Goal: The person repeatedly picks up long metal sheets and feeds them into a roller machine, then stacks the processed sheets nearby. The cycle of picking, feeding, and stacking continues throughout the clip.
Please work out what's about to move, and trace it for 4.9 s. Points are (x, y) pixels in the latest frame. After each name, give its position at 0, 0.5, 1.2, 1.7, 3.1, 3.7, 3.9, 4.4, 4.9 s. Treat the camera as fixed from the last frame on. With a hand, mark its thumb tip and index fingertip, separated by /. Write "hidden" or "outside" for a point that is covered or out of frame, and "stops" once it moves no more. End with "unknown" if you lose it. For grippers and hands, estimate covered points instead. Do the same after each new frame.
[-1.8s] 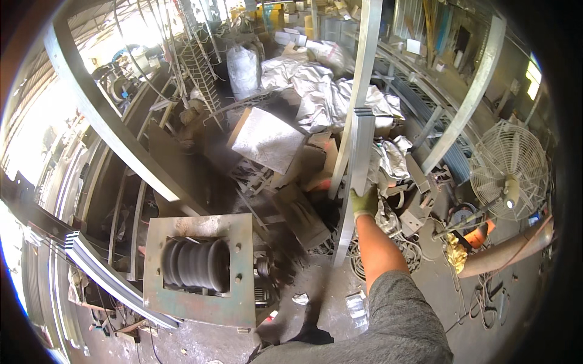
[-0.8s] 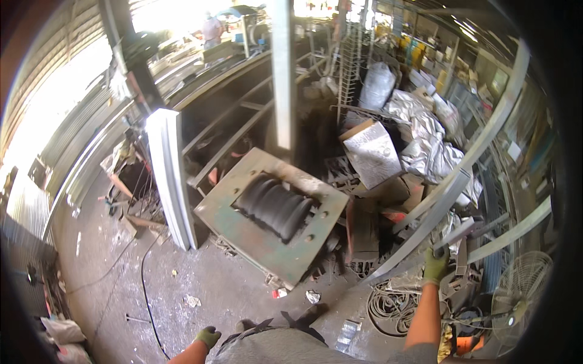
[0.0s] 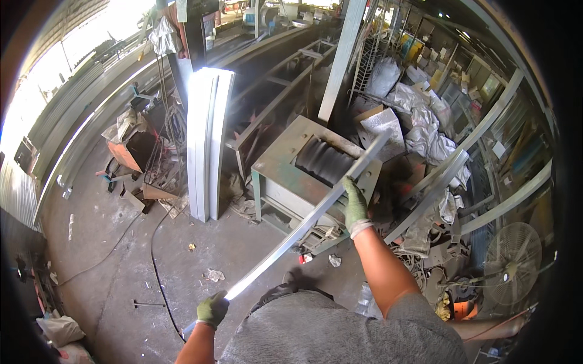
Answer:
long flat metal bar: (308, 223) (294, 216) (312, 188) (305, 218) (352, 150) (348, 161) (339, 179) (319, 221) (296, 260)
left hand: (228, 302)/(225, 292) (225, 322)/(217, 306) (252, 279)/(245, 275) (228, 323)/(227, 313) (328, 196)/(319, 198) (313, 226)/(301, 231) (297, 258)/(289, 261) (259, 315)/(254, 312) (222, 351)/(218, 346)
right hand: (346, 181)/(342, 179) (296, 199)/(293, 205) (313, 172)/(307, 187) (307, 203)/(302, 212) (350, 268)/(344, 273) (349, 238)/(342, 241) (339, 209)/(338, 213) (323, 204)/(331, 209) (285, 259)/(294, 263)

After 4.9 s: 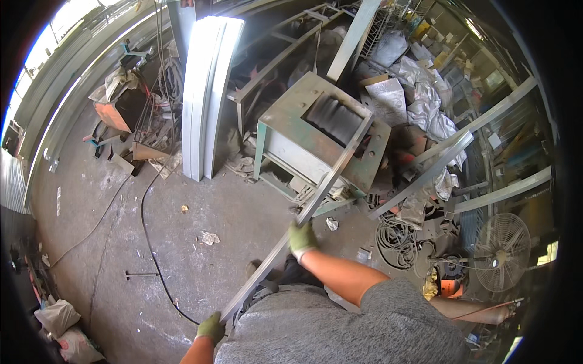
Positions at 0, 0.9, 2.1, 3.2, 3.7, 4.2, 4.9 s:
long flat metal bar: (302, 221) (317, 167) (315, 178) (289, 218) (289, 215) (323, 155) (350, 115)
left hand: (223, 322)/(219, 317) (248, 274)/(242, 277) (260, 253)/(252, 260) (215, 311)/(212, 316) (210, 313)/(208, 316) (275, 226)/(263, 232) (329, 154)/(314, 161)
right hand: (292, 220)/(300, 225) (305, 157)/(329, 153) (320, 148)/(329, 139) (273, 216)/(285, 203) (268, 227)/(282, 207) (315, 156)/(322, 145) (338, 133)/(342, 127)

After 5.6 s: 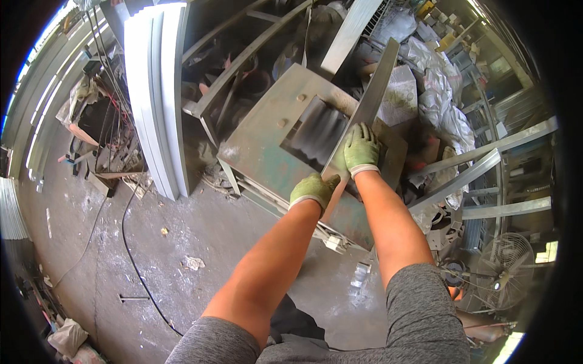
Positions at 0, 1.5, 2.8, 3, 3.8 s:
long flat metal bar: (362, 124) (342, 159) (275, 267) (269, 274) (335, 196)
left hand: (339, 177)/(320, 183) (294, 244)/(275, 249) (214, 347)/(208, 346) (206, 356)/(202, 356) (272, 308)/(258, 292)
right hand: (349, 134)/(355, 124) (339, 149)/(347, 139) (249, 298)/(260, 281) (243, 320)/(248, 301) (309, 219)/(308, 221)

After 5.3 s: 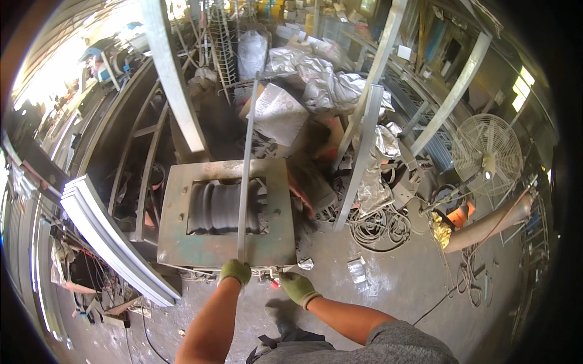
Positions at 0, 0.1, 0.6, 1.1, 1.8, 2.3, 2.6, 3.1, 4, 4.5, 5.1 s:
long flat metal bar: (246, 168) (246, 177) (250, 229) (257, 293) (243, 297) (230, 267) (232, 248) (233, 269) (245, 316) (252, 327) (236, 276)
left hand: (246, 263)/(238, 269) (248, 277)/(241, 283) (261, 339)/(256, 339) outside outside (234, 343)/(238, 348) (235, 320)/(238, 328) (241, 346)/(244, 353) outside outside outside
right hand: (279, 275)/(282, 279) (272, 270)/(275, 266) (241, 233)/(259, 225) (247, 300)/(262, 295) (229, 314)/(244, 293) (216, 237)/(222, 223) (222, 209)/(225, 200) (220, 243)/(222, 227) (231, 317)/(232, 303) (239, 359)/(240, 340) (224, 282)/(224, 260)

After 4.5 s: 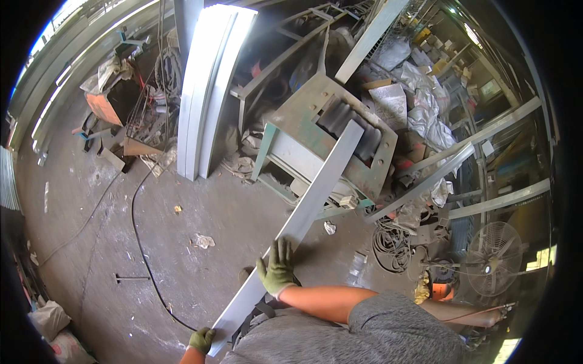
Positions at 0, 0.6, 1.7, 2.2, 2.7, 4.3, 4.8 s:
long flat metal bar: (290, 237) (323, 181) (365, 110) (359, 119) (362, 119) (355, 133) (340, 163)
left hand: (215, 330)/(213, 333) (263, 272)/(248, 272) (346, 144)/(328, 149) (340, 157)/(322, 164) (352, 147)/(336, 153) (334, 175)/(316, 181) (306, 226)/(288, 230)
right hand: (259, 260)/(277, 241) (311, 179)/(325, 162) (352, 131)/(355, 126) (350, 128)/(353, 123) (356, 122)/(359, 118) (354, 122)/(360, 119) (337, 157)/(345, 148)

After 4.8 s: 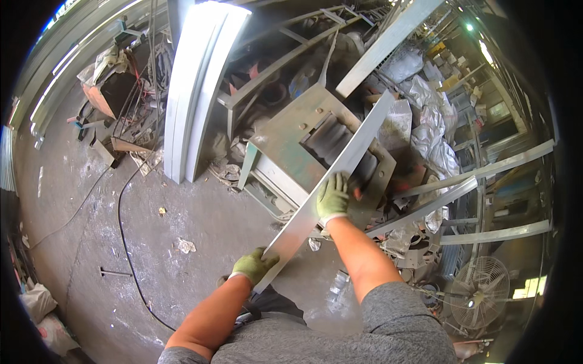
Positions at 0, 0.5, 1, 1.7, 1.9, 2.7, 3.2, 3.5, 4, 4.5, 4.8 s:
long flat metal bar: (325, 192) (287, 233) (249, 262) (284, 243) (327, 226) (230, 262) (285, 233) (302, 214) (324, 198) (299, 231) (290, 244)
left hand: (279, 258)/(262, 256) (229, 301)/(221, 298) (176, 337)/(170, 336) (151, 304)/(148, 303) (184, 297)/(181, 284) (109, 289)/(75, 275) (178, 322)/(174, 306) (216, 307)/(211, 302) (244, 288)/(241, 279) (223, 315)/(218, 306) (216, 327)/(210, 318)
right hand: (324, 183)/(334, 173) (277, 236)/(290, 224) (238, 290)/(241, 281) (287, 243)/(282, 234) (299, 245)/(295, 235) (274, 277)/(269, 266) (273, 257)/(263, 249) (297, 224)/(292, 219) (326, 196)/(320, 195) (297, 235)/(291, 232) (284, 249)/(278, 248)

